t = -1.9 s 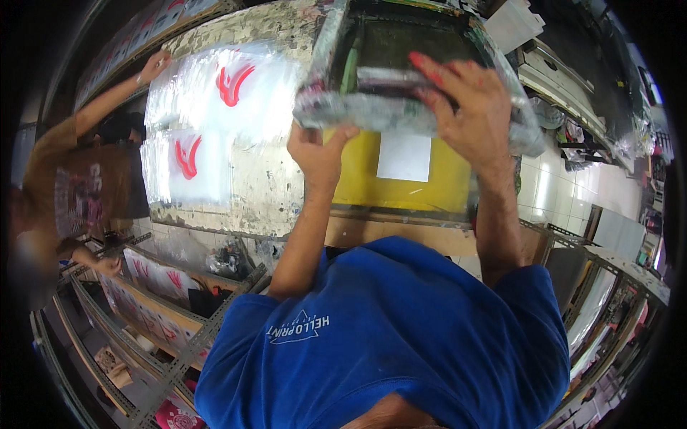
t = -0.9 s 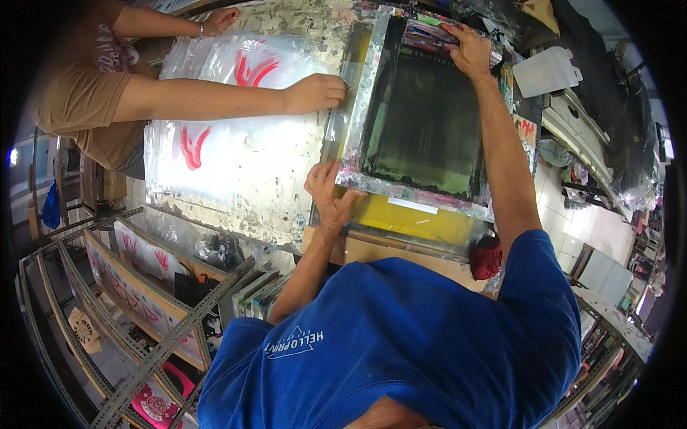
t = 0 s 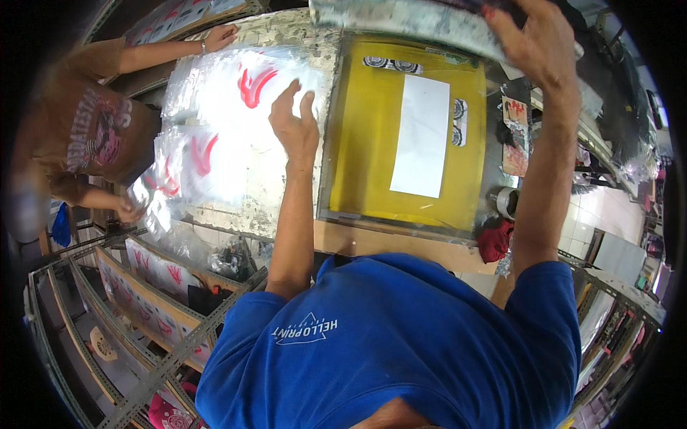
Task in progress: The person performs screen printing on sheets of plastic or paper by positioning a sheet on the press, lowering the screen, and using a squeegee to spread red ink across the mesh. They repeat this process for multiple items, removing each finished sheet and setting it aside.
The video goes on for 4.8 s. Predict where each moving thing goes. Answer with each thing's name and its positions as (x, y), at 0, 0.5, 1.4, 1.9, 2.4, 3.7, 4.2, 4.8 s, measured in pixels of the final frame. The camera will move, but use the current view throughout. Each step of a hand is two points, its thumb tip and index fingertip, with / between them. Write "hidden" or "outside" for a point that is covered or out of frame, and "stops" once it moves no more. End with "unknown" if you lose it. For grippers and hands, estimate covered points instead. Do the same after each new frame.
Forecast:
ink-stained screen printing frame: (435, 21) (463, 12) (479, 22) (448, 41) (418, 102) (415, 61) (449, 5) (467, 15)
ink-stained squeegee: (478, 5) hidden hidden hidden (415, 150) (435, 47) hidden hidden
clear plastic bag with red logo: (253, 88) (277, 103) (385, 107) (396, 107) (396, 107) (396, 107) (396, 107) hidden
clear plastic bag with red logo: hidden (250, 89) (250, 89) (250, 89) (250, 89) (250, 89) (257, 100) (379, 110)
left hand: (309, 99)/(299, 86) (325, 121)/(323, 118) (415, 133)/(411, 107) (412, 114)/(363, 69) (367, 180)/(339, 154) (349, 95)/(318, 73) (287, 122)/(284, 122) (404, 143)/(407, 124)
right hand: (496, 16)/outside outside outside (477, 24)/outside (413, 160)/(404, 126) (465, 69)/(451, 27) outside outside

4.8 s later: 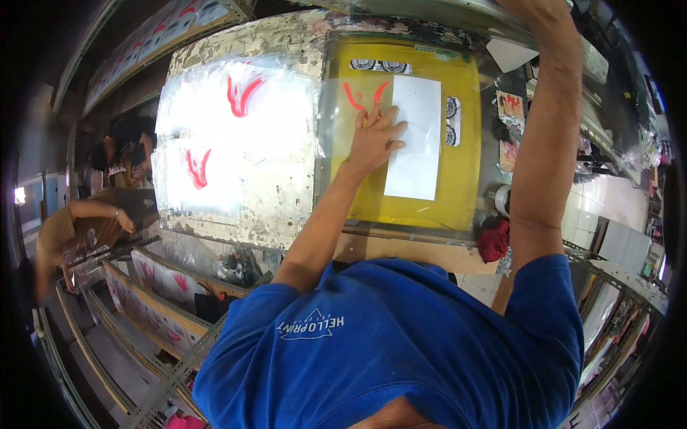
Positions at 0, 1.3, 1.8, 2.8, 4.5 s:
ink-stained screen printing frame: (456, 13) (444, 10) (417, 51) (407, 112) hidden
ink-stained squeegee: hidden hidden (417, 22) (415, 47) hidden
left hand: (401, 145)/(403, 126) (413, 137)/(413, 114) (389, 119)/(333, 75) (359, 190)/(335, 166) (283, 134)/(275, 128)
right hand: outside outside (457, 35)/outside (417, 54)/(407, 28) unknown

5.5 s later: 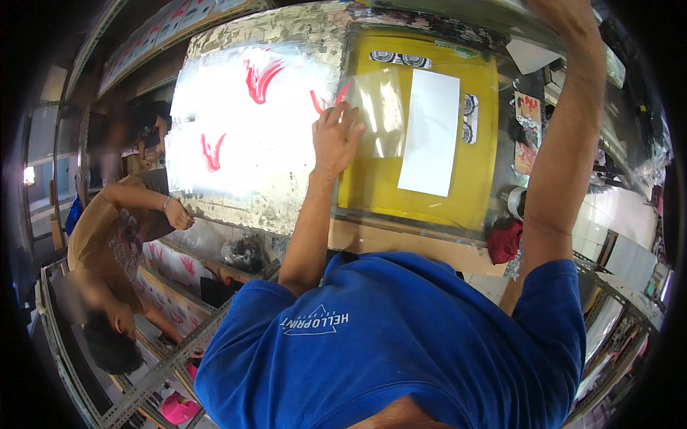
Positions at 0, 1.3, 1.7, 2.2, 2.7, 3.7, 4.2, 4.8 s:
ink-stained screen printing frame: (478, 13) (482, 22) (435, 90) (426, 97) (427, 101) (457, 88) (431, 99) (430, 100)
ink-stained squeegee: hidden hidden (430, 113) (433, 115) (434, 23) stops
clear plastic bag with red logo: (343, 113) (390, 103) (341, 93) (341, 93) (341, 93) (341, 93) hidden hidden
small dark cleaning wad: hidden hidden hidden hidden hidden hidden (480, 132) (450, 90)
left hand: (370, 134)/(359, 112) (423, 110)/(403, 74) (379, 163)/(344, 129) (374, 180)/(349, 156) (370, 184)/(345, 159) (353, 129)/(335, 115) (368, 172)/(342, 148) (371, 177)/(345, 151)
right hand: outside outside (447, 124)/(442, 94) (432, 127)/(424, 94) (435, 30)/(427, 4) (516, 133)/(520, 126) (478, 134)/(480, 122) (449, 92)/(448, 87)

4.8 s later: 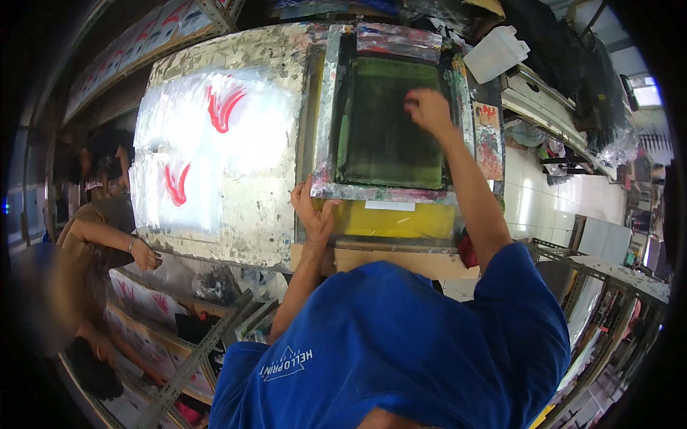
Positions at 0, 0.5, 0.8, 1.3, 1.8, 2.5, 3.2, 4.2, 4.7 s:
white plastic solvent jug: (495, 54) (495, 54) (495, 54) (490, 58) (500, 58) (510, 60) (499, 64) stops
small dark cleaning wad: (410, 106) (526, 35) (516, 33) hidden hidden hidden (505, 58) (423, 91) (403, 92)
right hand: (410, 108)/(408, 103) (519, 34)/(520, 29) (510, 32)/(512, 25) (506, 45)/(517, 24) (532, 52)/(535, 51) (520, 46)/(545, 39) (492, 56)/(494, 54) (418, 97)/(415, 94) (402, 100)/(399, 98)

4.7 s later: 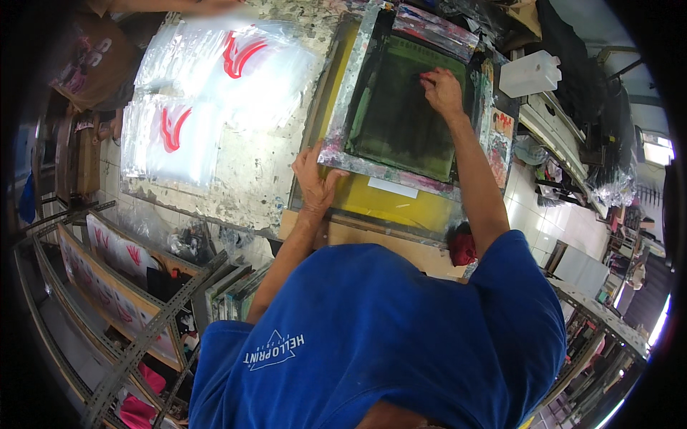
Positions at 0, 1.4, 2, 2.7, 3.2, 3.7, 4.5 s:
ink-stained screen printing frame: (408, 104) (403, 100) (406, 103) (430, 102) (442, 103) (436, 100) (428, 98)
small dark cleaning wad: (424, 80) (422, 158) (444, 147) hidden hidden hidden hidden
red cloth rag: (462, 247) (462, 247) (462, 247) (470, 243) (428, 226) (444, 189) hidden
left hand: (350, 172)/(319, 141) (343, 171)/(314, 143) (333, 167)/(309, 142) (325, 126)/(310, 113) (334, 116)/(318, 98) (334, 145)/(297, 101) (336, 157)/(304, 111)
right hand: (421, 88)/(418, 85) (426, 150)/(425, 148) (448, 146)/(449, 140) (455, 241)/(470, 236) (429, 228)/(441, 212) (462, 176)/(453, 158) (452, 126)/(439, 107)

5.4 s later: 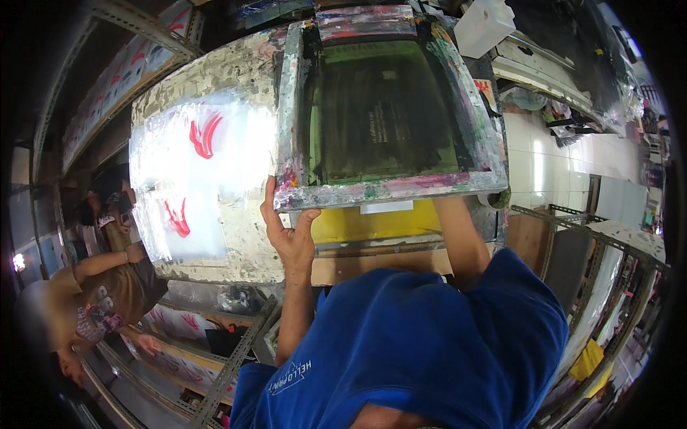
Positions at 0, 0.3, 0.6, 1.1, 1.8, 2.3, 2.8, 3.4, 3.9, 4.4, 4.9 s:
ink-stained screen printing frame: (384, 113) (384, 112) (385, 110) (386, 110) (380, 62) outside (402, 2) (384, 42) (381, 33) (369, 108) (375, 119)
red cloth rag: hidden hidden hidden (538, 193) (488, 238) stops
white paper with black lettering: hidden hidden hidden hidden hidden (292, 248) (287, 288) (305, 227) (361, 143) (365, 222) (365, 222)
left hand: (314, 205)/(269, 180) (313, 204)/(268, 178) (311, 204)/(267, 177) (302, 186)/(262, 160) (322, 186)/(270, 165) (310, 251)/(313, 253) (300, 297)/(289, 283) (386, 230)/(380, 231) (423, 188)/(405, 152) (326, 187)/(283, 160) (345, 211)/(311, 186)
right hand: (457, 135)/(435, 119) (417, 148)/(390, 135) (422, 101)/(403, 87) (540, 190)/(545, 174) (465, 115)/(512, 76) (504, 48)/(560, 6) (495, 64)/(544, 18) (445, 87)/(502, 25) (452, 92)/(511, 25) (437, 195)/(471, 156) (376, 33)/outside

